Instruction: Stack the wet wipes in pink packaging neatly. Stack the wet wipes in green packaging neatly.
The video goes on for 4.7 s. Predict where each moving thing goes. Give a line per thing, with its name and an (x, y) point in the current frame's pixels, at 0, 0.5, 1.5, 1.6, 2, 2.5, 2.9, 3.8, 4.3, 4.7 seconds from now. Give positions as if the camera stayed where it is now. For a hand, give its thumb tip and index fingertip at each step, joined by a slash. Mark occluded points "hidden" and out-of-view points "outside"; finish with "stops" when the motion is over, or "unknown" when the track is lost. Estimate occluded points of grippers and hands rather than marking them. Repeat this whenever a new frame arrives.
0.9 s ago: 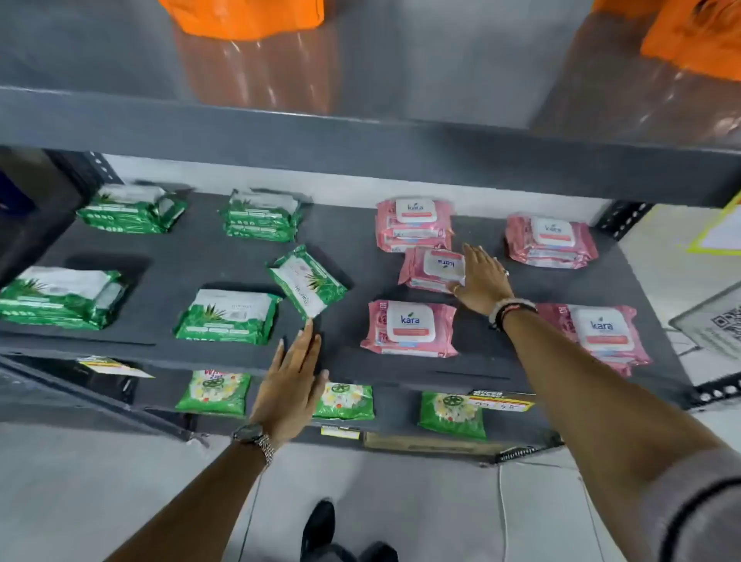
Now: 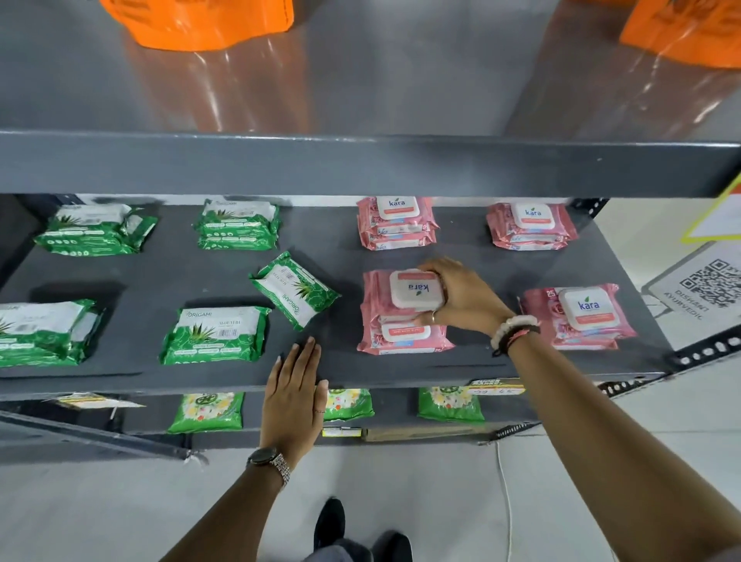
pink Kara wet wipes pack: (405, 293) (399, 313) stops
green aloe wet wipes pack: (294, 290) (294, 290) (294, 290) (294, 290) (294, 290) (294, 290) (288, 288) (196, 322) (207, 322) (206, 324)
left hand: (320, 378)/(315, 349) (321, 378)/(315, 349) (321, 378)/(315, 350) (321, 378)/(315, 350) (322, 379)/(315, 350) (190, 384)/(180, 352) (131, 364)/(133, 335) (133, 367)/(144, 341) stops
right hand: (416, 326)/(418, 276) (403, 333)/(395, 278) (403, 338)/(397, 286) (397, 336)/(401, 289) (391, 336)/(405, 289) (315, 299)/(330, 264) (270, 311)/(300, 277) (182, 342)/(184, 292) (182, 301)/(210, 266) (223, 320)/(181, 296)

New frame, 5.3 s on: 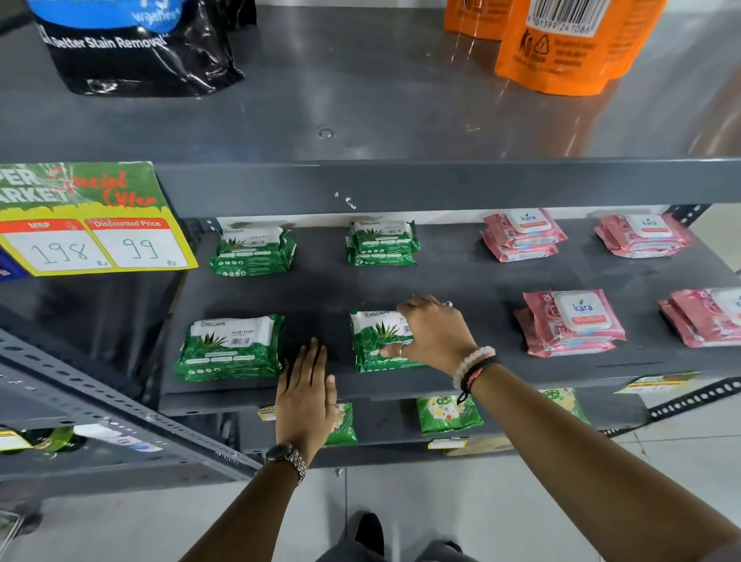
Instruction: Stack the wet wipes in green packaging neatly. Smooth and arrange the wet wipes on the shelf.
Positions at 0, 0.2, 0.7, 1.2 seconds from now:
left hand: (327, 376)/(322, 354) (328, 378)/(322, 355) (427, 331)/(405, 301) (438, 342)/(412, 306)
right hand: (381, 351)/(405, 315) (382, 350)/(408, 318) (535, 282)/(559, 255) (553, 298)/(566, 277)

